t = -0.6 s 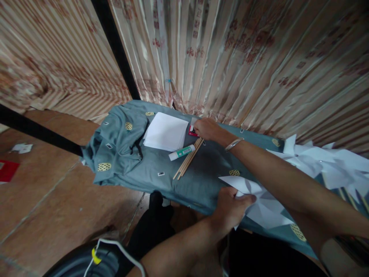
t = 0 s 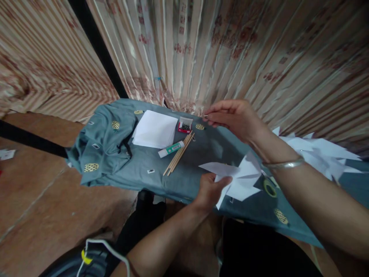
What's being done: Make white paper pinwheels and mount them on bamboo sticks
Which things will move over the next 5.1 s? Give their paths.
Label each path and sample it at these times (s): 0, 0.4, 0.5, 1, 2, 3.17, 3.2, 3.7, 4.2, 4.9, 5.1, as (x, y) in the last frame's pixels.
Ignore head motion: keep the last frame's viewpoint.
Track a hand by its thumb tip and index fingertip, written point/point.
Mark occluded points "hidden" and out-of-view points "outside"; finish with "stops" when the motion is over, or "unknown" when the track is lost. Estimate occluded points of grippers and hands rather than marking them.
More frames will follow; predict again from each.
white paper pinwheel: (235, 178) (230, 168) (230, 166) (237, 164) (236, 168) (236, 168) (236, 168) (236, 168) (238, 170) (238, 174) (238, 175)
metal thumbtack: (205, 116) (254, 170) (256, 172) (247, 170) (236, 170) (238, 171) (238, 171) (236, 170) (239, 172) (238, 175) (238, 176)
left hand: (235, 179)/(233, 180) (232, 168)/(227, 167) (233, 166)/(227, 166) (241, 166)/(233, 164) (240, 171)/(236, 165) (239, 173)/(236, 168) (239, 173)/(236, 169) (238, 171)/(237, 169) (242, 173)/(236, 169) (242, 177)/(237, 170) (242, 177)/(236, 170)
right hand: (205, 120)/(204, 118) (256, 172)/(255, 168) (256, 175)/(255, 171) (249, 174)/(246, 172) (239, 172)/(237, 171) (239, 172)/(238, 173) (238, 172)/(238, 172) (239, 172)/(240, 171) (244, 173)/(240, 165) (239, 178)/(237, 174) (240, 178)/(238, 174)

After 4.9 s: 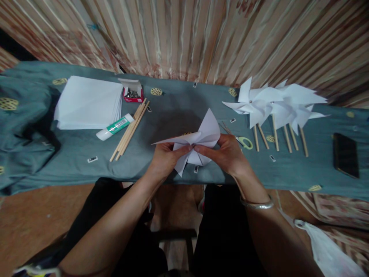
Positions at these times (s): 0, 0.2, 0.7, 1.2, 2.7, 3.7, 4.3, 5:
white paper pinwheel: (193, 144) (193, 145) (193, 146) (192, 147) (188, 147) (201, 145) (201, 157) (212, 176)
bamboo stick: hidden hidden hidden hidden hidden (132, 122) (156, 136) (184, 158)
left hand: (196, 146)/(192, 140) (195, 147)/(192, 140) (193, 148)/(191, 141) (191, 149)/(189, 141) (191, 147)/(188, 143) (132, 139)/(138, 129) (149, 143)/(154, 141) (178, 178)/(176, 177)
right hand: (194, 148)/(195, 143) (194, 148)/(194, 145) (193, 149)/(192, 144) (192, 150)/(192, 147) (189, 150)/(189, 145) (202, 149)/(203, 143) (202, 161)/(200, 150) (221, 175)/(217, 172)

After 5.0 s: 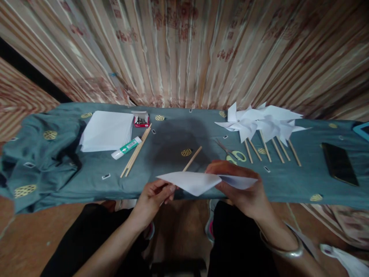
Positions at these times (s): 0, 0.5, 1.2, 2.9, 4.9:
white paper pinwheel: (205, 182) (199, 211) (196, 190) (193, 185) (195, 187)
bamboo stick: (184, 171) (192, 214) (190, 209) (190, 209) hidden
left hand: (180, 188)/(178, 189) (196, 212)/(198, 216) (189, 210)/(193, 217) (187, 210)/(193, 225) unknown
right hand: (211, 181)/(209, 179) (204, 201)/(204, 204) (206, 185)/(200, 183) (200, 179)/(197, 179) (203, 183)/(196, 178)

